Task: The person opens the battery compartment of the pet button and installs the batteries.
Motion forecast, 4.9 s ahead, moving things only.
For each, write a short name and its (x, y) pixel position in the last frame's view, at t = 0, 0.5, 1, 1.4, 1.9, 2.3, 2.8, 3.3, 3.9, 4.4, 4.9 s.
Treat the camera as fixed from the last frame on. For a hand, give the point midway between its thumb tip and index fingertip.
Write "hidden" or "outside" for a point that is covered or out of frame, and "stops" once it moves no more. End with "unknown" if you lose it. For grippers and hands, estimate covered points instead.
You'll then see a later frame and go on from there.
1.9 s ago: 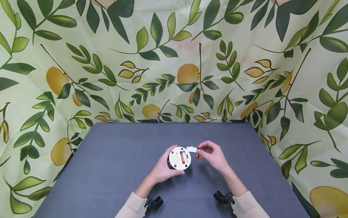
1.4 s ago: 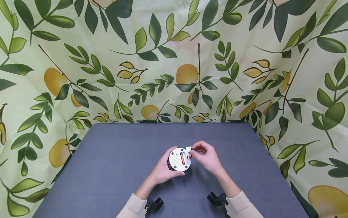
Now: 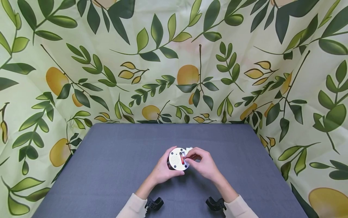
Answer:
right hand: (188, 161) (188, 159) (186, 159) (186, 158) (186, 158) (186, 158) (190, 153) (195, 149) stops

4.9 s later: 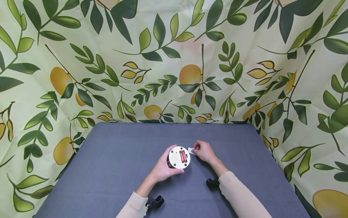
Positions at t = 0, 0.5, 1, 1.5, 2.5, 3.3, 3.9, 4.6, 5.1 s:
white battery cover: (192, 151) (193, 152) (192, 151) (193, 148) (190, 150) (185, 155) stops
right hand: (195, 151) (196, 151) (195, 151) (197, 148) (194, 150) (188, 154) stops

